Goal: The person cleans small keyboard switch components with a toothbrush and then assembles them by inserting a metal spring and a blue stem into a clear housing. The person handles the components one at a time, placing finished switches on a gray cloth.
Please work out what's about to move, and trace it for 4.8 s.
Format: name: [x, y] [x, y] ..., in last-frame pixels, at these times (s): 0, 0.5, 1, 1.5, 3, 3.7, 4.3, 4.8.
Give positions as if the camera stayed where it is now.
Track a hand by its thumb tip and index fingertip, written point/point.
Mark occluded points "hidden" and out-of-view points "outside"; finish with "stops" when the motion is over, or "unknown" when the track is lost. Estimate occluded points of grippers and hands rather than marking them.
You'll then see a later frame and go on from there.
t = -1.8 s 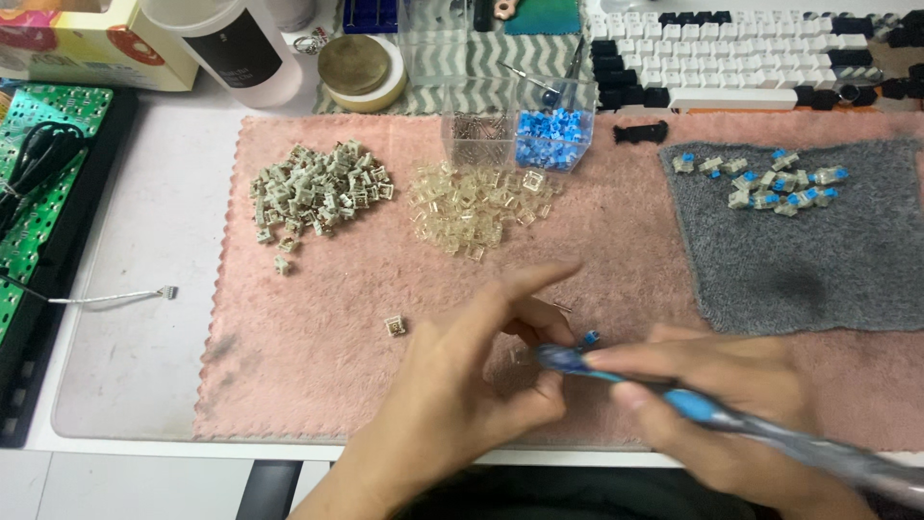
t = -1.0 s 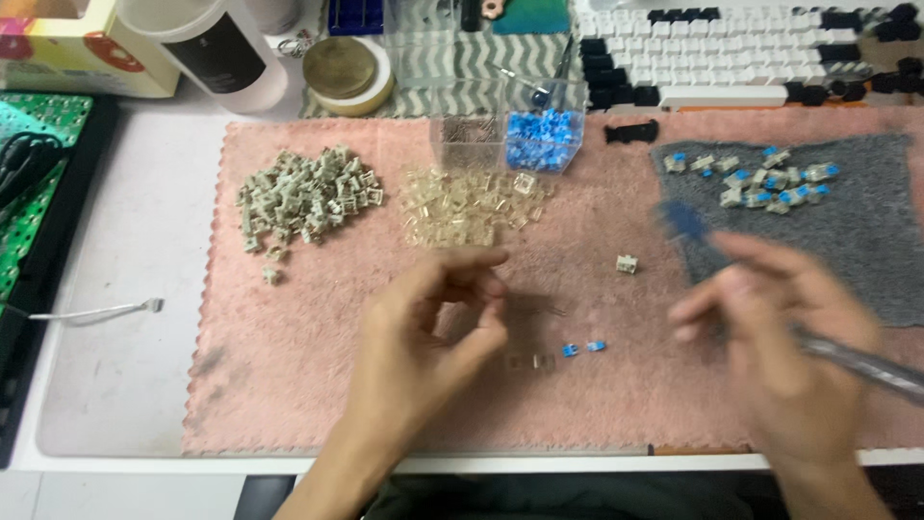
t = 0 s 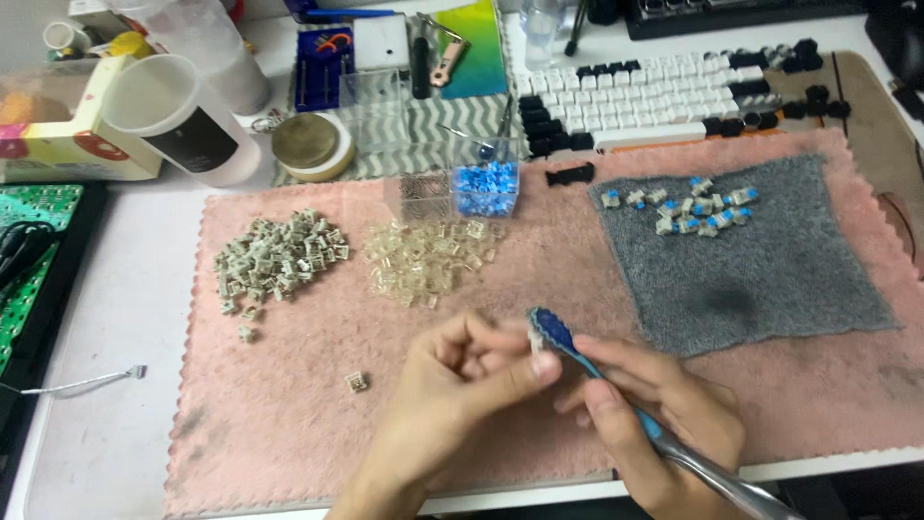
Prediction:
blue and silver toothbrush: [664, 439] [661, 407] [652, 401] [646, 415] [609, 457] [623, 457] [655, 455] [675, 416]
beige switch bottom housing: [537, 339] [468, 349] [444, 370] [444, 370] hidden hidden hidden hidden
beige switch bottom housing: [358, 381] [358, 381] [358, 381] [382, 375] [488, 373] [494, 379] [483, 401] [489, 382]
left hand: [545, 370]/[512, 359] [475, 366]/[471, 341] [393, 404]/[389, 335] [380, 400]/[397, 368] [485, 403]/[444, 303] [471, 397]/[462, 316] [483, 423]/[464, 327] [485, 403]/[472, 340]
right hand: [594, 386]/[581, 339] [598, 347]/[588, 306] [581, 348]/[572, 310] [583, 371]/[571, 328] [548, 415]/[533, 371] [558, 417]/[534, 374] [571, 427]/[539, 394] [587, 392]/[559, 363]

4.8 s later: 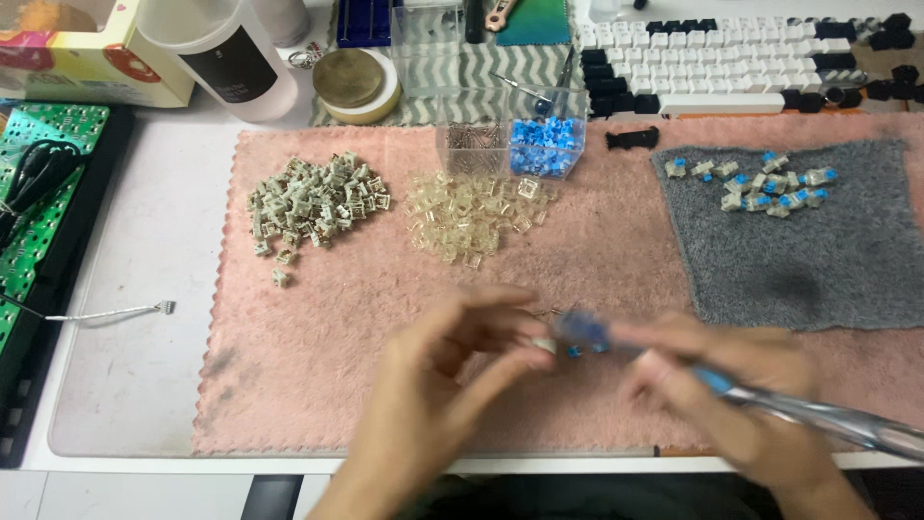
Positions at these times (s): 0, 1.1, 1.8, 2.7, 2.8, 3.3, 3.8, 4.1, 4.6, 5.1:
blue and silver toothbrush: [751, 396] [678, 282] stops
beige switch bottom housing: [544, 345] [496, 310] [501, 314] [522, 333] stops
small metal spring: [557, 312] [557, 312] [550, 315] [536, 327] [532, 327] [534, 328] [533, 331] [534, 334] stops
left hand: [544, 366]/[533, 299] [496, 333]/[493, 303] [496, 334]/[492, 313] [510, 346]/[523, 319] [510, 349]/[523, 323] [517, 351]/[525, 320] [519, 350]/[530, 320] [520, 353]/[528, 320] [524, 362]/[527, 323] [523, 365]/[529, 321]
right hand: [646, 365]/[616, 333] [558, 325]/[539, 283] [563, 336]/[565, 327] [561, 334]/[545, 313] [546, 342]/[547, 320] [545, 345]/[558, 333] [544, 355]/[558, 343] [547, 363]/[558, 359] [546, 368]/[558, 364] [538, 368]/[546, 351]

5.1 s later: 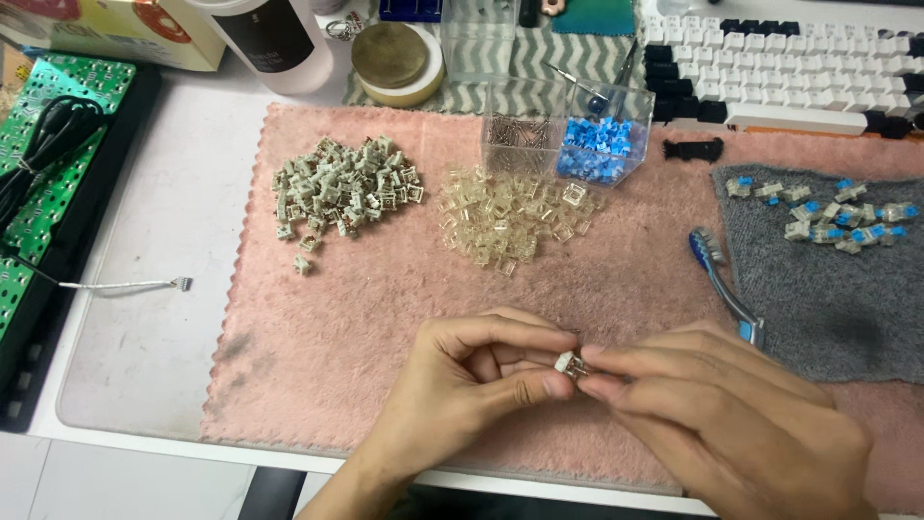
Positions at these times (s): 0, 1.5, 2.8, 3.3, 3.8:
blue switch stem: hidden [620, 360] [591, 365] [588, 371] [578, 363]
right hand: [584, 403]/[597, 388] [627, 374]/[632, 338] [599, 381]/[598, 331] [607, 394]/[595, 353] [584, 379]/[601, 344]

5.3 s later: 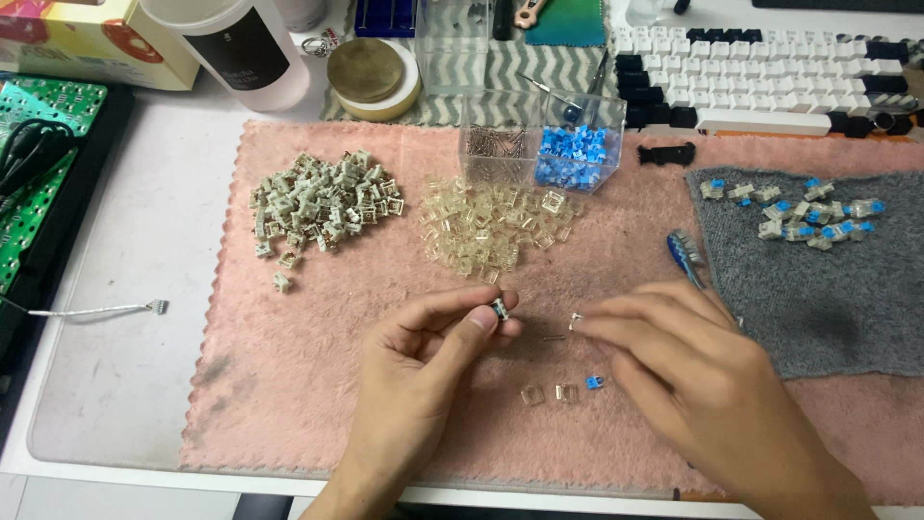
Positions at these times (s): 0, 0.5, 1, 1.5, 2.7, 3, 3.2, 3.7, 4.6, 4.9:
beige switch bottom housing: [500, 309] [511, 316] [535, 355] [557, 363] [545, 387] [556, 380] [555, 383] [556, 391] [571, 412] [565, 408]
blue switch stem: [501, 311] [517, 320] [544, 361] [558, 365] [565, 388] [572, 381] [569, 383] [576, 393] [587, 414] [579, 409]
clear switch top housing: [566, 393] [577, 378] [565, 368] [564, 365] [562, 388] [569, 381] [566, 383] [572, 393] [584, 414] [576, 408]
left hand: [488, 318]/[497, 296] [509, 343]/[511, 302] [543, 381]/[537, 343] [543, 376]/[553, 346] [549, 412]/[529, 392] [548, 407]/[549, 386] [547, 412]/[540, 385] [545, 411]/[540, 377] [561, 428]/[560, 399] [553, 421]/[553, 374]
right hand: [607, 347]/[575, 328] [583, 395]/[575, 366] [569, 396]/[588, 360] [560, 376]/[592, 354] [574, 403]/[575, 394] [584, 407]/[586, 386] [588, 407]/[582, 389] [590, 415]/[591, 396] [615, 427]/[604, 398] [596, 421]/[582, 398]

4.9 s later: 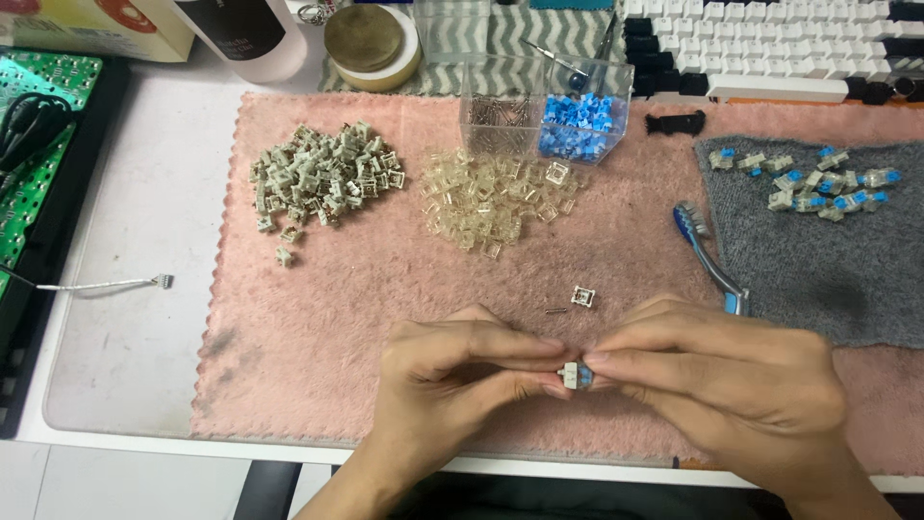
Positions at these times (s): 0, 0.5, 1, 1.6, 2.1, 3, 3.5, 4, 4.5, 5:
beige switch bottom housing: [582, 296] [582, 296] [582, 296] [582, 296] [582, 296] [584, 294] [545, 321] [520, 298] [524, 297] [541, 314]
beige switch bottom housing: [570, 376] [562, 356] [566, 340] [746, 220] [777, 188] [756, 188] stops
blue switch stem: [585, 376] [578, 361] [572, 348] [743, 216] [786, 191] [751, 191] stops
clear switch top housing: [582, 376] [569, 356] [571, 345] [743, 219] [781, 191] [753, 190] stops
left hand: [558, 388]/[558, 342] [553, 374]/[548, 335] [550, 359]/[551, 296] [545, 340]/[553, 327] [560, 336]/[565, 325] [525, 298]/[537, 283] [543, 341]/[545, 306] [509, 300]/[514, 279] [516, 310]/[523, 285] [532, 334]/[532, 283]
right hand: [601, 388]/[588, 366] [579, 376]/[566, 352] [576, 364]/[559, 329] [774, 234]/[750, 204] [819, 196]/[804, 159] [601, 306]/[587, 277] [562, 347]/[569, 329] [578, 318]/[563, 292] [580, 310]/[574, 297] [571, 327]/[568, 301]

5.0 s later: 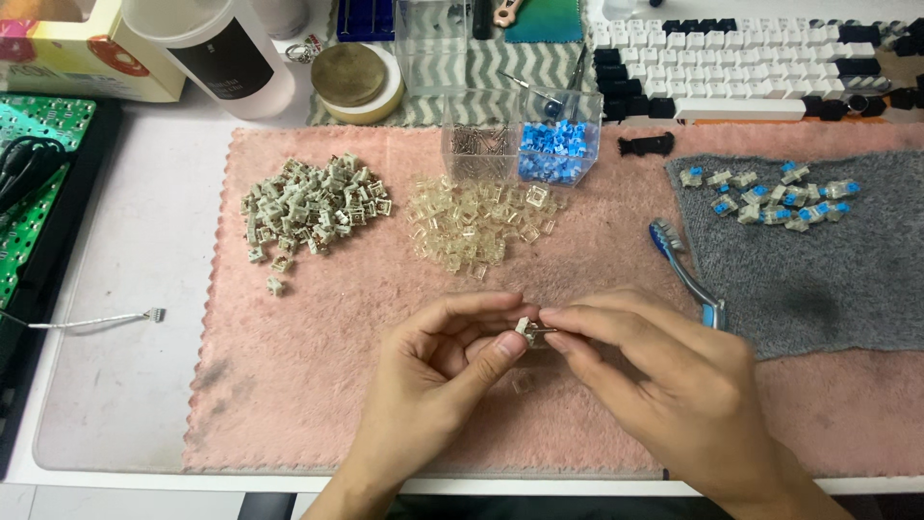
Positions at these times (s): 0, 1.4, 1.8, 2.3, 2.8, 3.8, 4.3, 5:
beige switch bottom housing: [527, 331] [532, 319] [532, 319] [544, 336] [543, 335] [540, 331] [530, 334] [515, 311]
blue switch stem: hidden [588, 359] [597, 324] [571, 332] [569, 331] [542, 337] [532, 328] [518, 317]
left hand: [517, 352]/[515, 302] [512, 335]/[522, 304] [510, 333]/[521, 304] [529, 353]/[535, 321] [527, 347]/[534, 321] [522, 350]/[533, 324] [528, 361]/[533, 328] [510, 339]/[508, 303]
right hand: [553, 343]/[547, 318] [587, 380]/[553, 353] [610, 339]/[593, 322] [583, 346]/[594, 323] [582, 343]/[587, 324] [550, 347]/[552, 321] [542, 354]/[545, 326] [538, 388]/[528, 375]

